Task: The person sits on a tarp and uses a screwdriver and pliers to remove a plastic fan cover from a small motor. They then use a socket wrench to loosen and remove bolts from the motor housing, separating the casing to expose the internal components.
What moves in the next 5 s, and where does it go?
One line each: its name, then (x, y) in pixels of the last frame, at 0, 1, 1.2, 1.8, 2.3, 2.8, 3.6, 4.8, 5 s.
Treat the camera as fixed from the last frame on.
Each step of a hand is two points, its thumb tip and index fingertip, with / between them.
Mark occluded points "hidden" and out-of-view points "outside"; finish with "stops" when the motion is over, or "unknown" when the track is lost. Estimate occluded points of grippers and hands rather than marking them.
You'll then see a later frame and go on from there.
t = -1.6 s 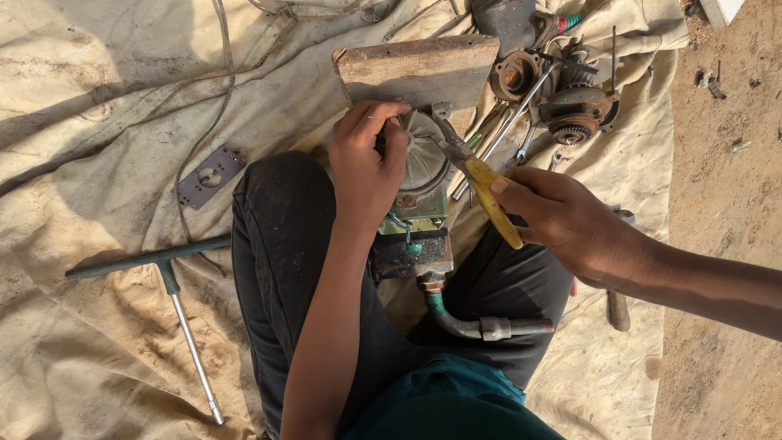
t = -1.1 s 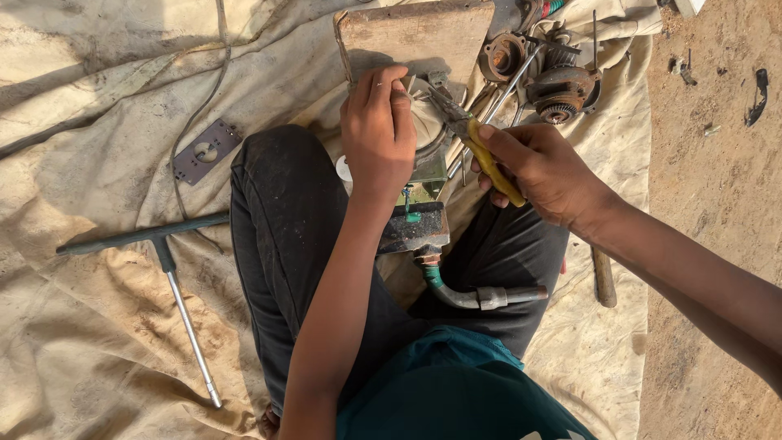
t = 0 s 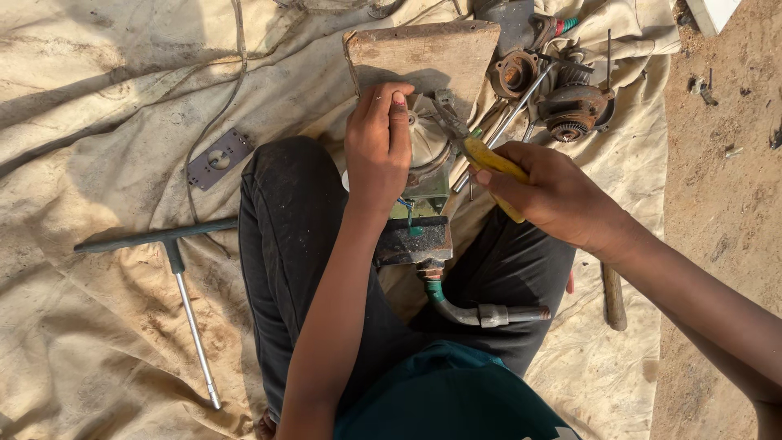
yellow-handled needle-nose pliers: (474, 149) (468, 170) (465, 181) (451, 161) (457, 154) (463, 137) (469, 128) (451, 174) (451, 174)
left hand: (399, 93)/(410, 91) (389, 99)/(403, 101) (378, 100)/(390, 103) (371, 93)/(380, 97) (383, 96)/(391, 96) (399, 95)/(405, 82) (391, 93)/(393, 88) (383, 98)/(397, 97) (381, 98)/(393, 98)
right hand: (480, 179)/(482, 184) (489, 156)/(469, 189) (490, 166)/(455, 188) (455, 181)/(455, 195) (456, 164)/(468, 166) (508, 158)/(506, 126) (509, 144)/(524, 138) (460, 188)/(443, 196) (457, 187)/(442, 196)

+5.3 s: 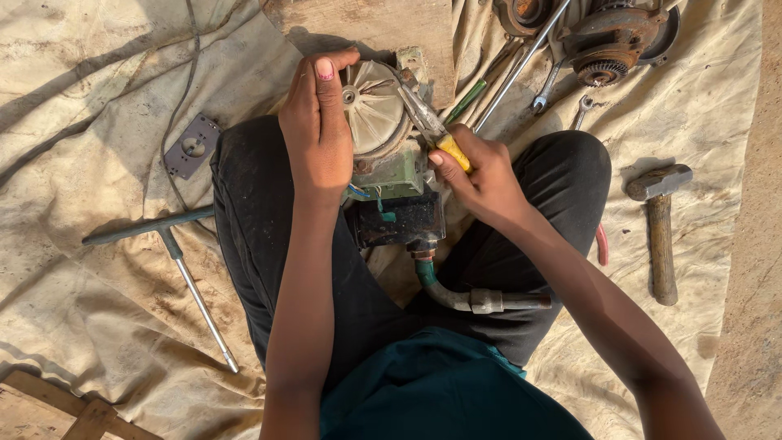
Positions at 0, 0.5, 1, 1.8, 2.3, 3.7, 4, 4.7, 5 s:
yellow-handled needle-nose pliers: (442, 139) (445, 156) (453, 130) (444, 125) (453, 127) (405, 136) (396, 132) (384, 133) (420, 132)
small green pump motor with fan and bent pipe: (386, 172) (389, 170) (392, 162) (389, 164) (389, 167) (381, 163) (375, 156) (371, 151) (379, 154)
left hand: (322, 64)/(352, 62) (361, 78)/(371, 64) (391, 83)/(394, 74) (390, 88)/(386, 83) (341, 68)/(347, 54) (314, 35)/(357, 54) (322, 30)/(358, 48) (326, 21)/(352, 42) (338, 29)/(356, 41)
right hand: (430, 144)/(432, 152) (451, 173)/(431, 171) (456, 150)/(440, 143) (442, 146)/(443, 142) (459, 137)/(467, 119) (411, 140)/(425, 144) (400, 158)/(416, 162) (384, 148)/(399, 147) (422, 153)/(412, 146)

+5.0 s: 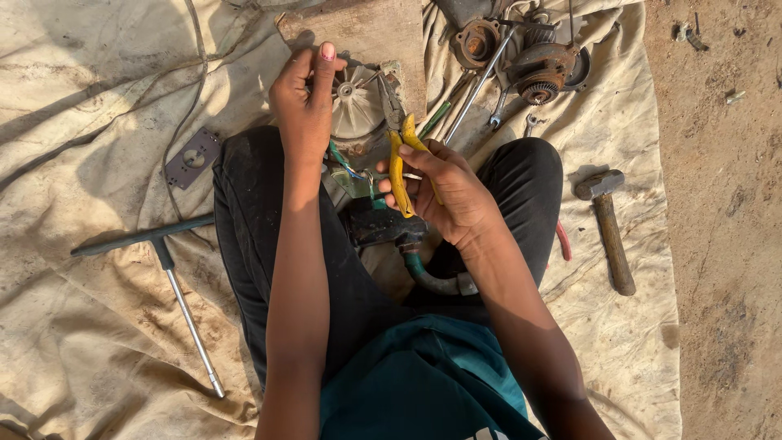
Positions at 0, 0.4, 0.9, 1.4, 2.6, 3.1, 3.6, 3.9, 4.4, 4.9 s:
yellow-handled needle-nose pliers: (401, 134) (412, 141) (423, 134) (422, 134) (415, 126) (410, 131) (415, 128) (417, 128) (400, 134) (389, 138)
left hand: (332, 51)/(344, 65) (374, 85)/(374, 80) (372, 84)/(369, 84) (377, 82)/(369, 86) (372, 95)/(373, 92) (372, 97)/(368, 98) (401, 114)/(385, 138) (427, 187)/(430, 210) (408, 165)/(429, 158) (395, 146)/(419, 172)
right hand: (404, 150)/(394, 149) (417, 157)/(408, 153) (419, 152)/(443, 167) (422, 150)/(443, 167) (407, 145)/(423, 140) (406, 146)/(426, 142) (406, 142)/(438, 134) (412, 142)/(450, 132) (446, 179)/(455, 172) (529, 255)/(547, 240)

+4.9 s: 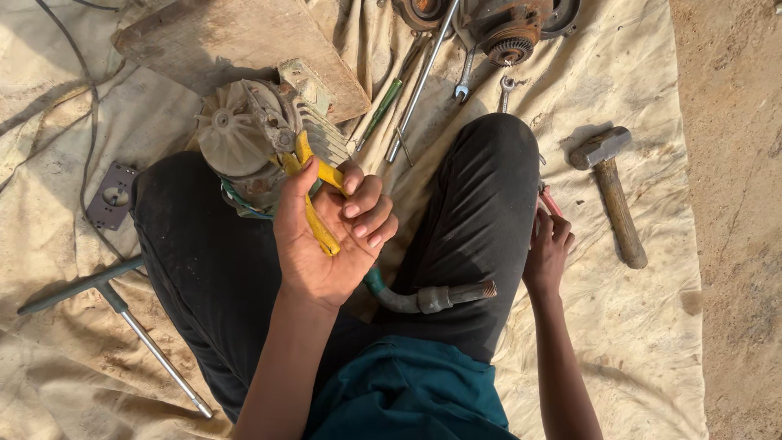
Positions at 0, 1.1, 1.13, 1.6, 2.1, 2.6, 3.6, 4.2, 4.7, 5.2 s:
yellow-handled needle-nose pliers: (299, 159) (359, 116) (359, 114) (448, 74) (545, 108) (466, 125) (389, 173) (188, 168) (96, 123) (124, 141)
wooden-handled hammer: (611, 188) (582, 44) (562, 30) (455, 27) outside (632, 202) (547, 261) stops
small thin metal pin: hidden hidden hidden hidden hidden hidden (373, 94) (348, 68) (336, 130) (315, 125)
left hand: (309, 166)/(343, 193) (427, 92)/(432, 106) (429, 93)/(433, 106) (530, 100)/(531, 120) (571, 142)/(553, 131) (524, 134)/(510, 141) (413, 155)/(394, 135) (256, 139)/(249, 119) (146, 115)/(133, 92) (145, 109)/(150, 104)
right hand: (526, 227)/(546, 208) (609, 122)/(637, 105) (602, 95)/(634, 69) (595, 19)/outside outside (609, 220)/(633, 209) (350, 125)/(370, 126) (374, 99)/(380, 66) (357, 136)/(346, 119) (353, 146)/(317, 126)

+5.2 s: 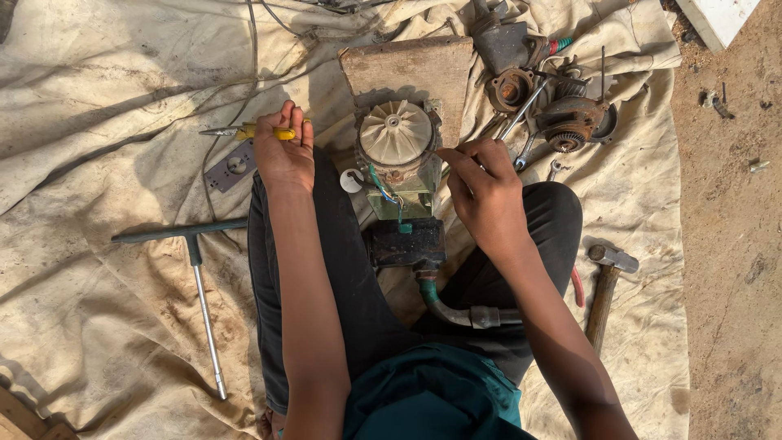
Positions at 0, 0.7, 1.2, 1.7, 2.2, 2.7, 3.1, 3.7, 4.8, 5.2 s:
small thin metal pin: (435, 152) (428, 151) (434, 151) (432, 155) (442, 159) (451, 164) (440, 162) (427, 157) hidden hidden
left hand: (274, 112)/(274, 110) (277, 107)/(292, 102) (372, 103)/(374, 100) (422, 185)/(401, 102) (389, 130)/(368, 117) (319, 89)/(346, 96) (339, 92)/(354, 94) (382, 105)/(386, 107) (398, 153)/(384, 105) (310, 113)/(349, 113)
right hand: (455, 175)/(440, 152) (438, 167)/(433, 154) (446, 162)/(440, 149) (457, 164)/(438, 151) (454, 169)/(457, 160) (455, 174)/(455, 172) (448, 174)/(447, 164) (433, 165)/(430, 164) (482, 146)/(479, 161) (446, 151)/(462, 136)

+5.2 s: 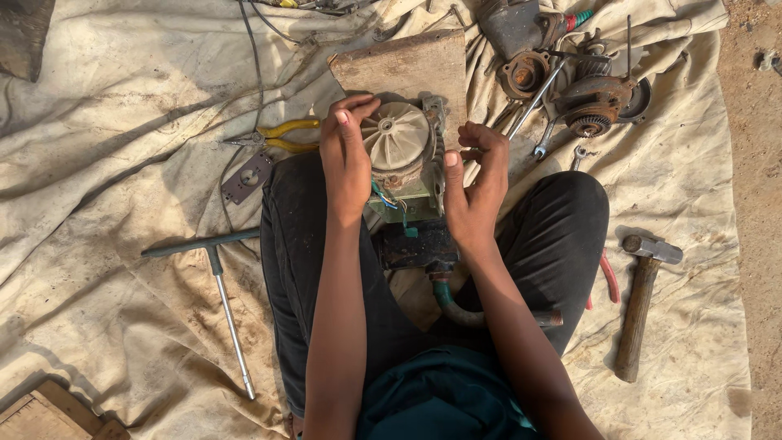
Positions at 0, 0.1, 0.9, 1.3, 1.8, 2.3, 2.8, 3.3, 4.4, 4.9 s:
green-handled screwdriver: (481, 145) (481, 145) (481, 145) (481, 145) (481, 145) (481, 145) (481, 145) (481, 145) (454, 159) (487, 139)
left hand: (308, 122)/(351, 117) (296, 131)/(345, 130) (381, 117)/(363, 93) (402, 194)/(407, 101) (370, 113)/(341, 157) (349, 107)/(335, 119) (372, 190)/(392, 110) (358, 188)/(379, 120) (406, 172)/(353, 110) (406, 168)/(361, 110)
right hand: (450, 150)/(467, 132) (464, 145)/(474, 130) (456, 144)/(458, 131) (452, 144)/(453, 132) (447, 148)/(447, 137) (443, 149)/(440, 142) (433, 153)/(431, 149) (428, 162)/(428, 155) (474, 150)/(462, 140) (493, 154)/(490, 137)

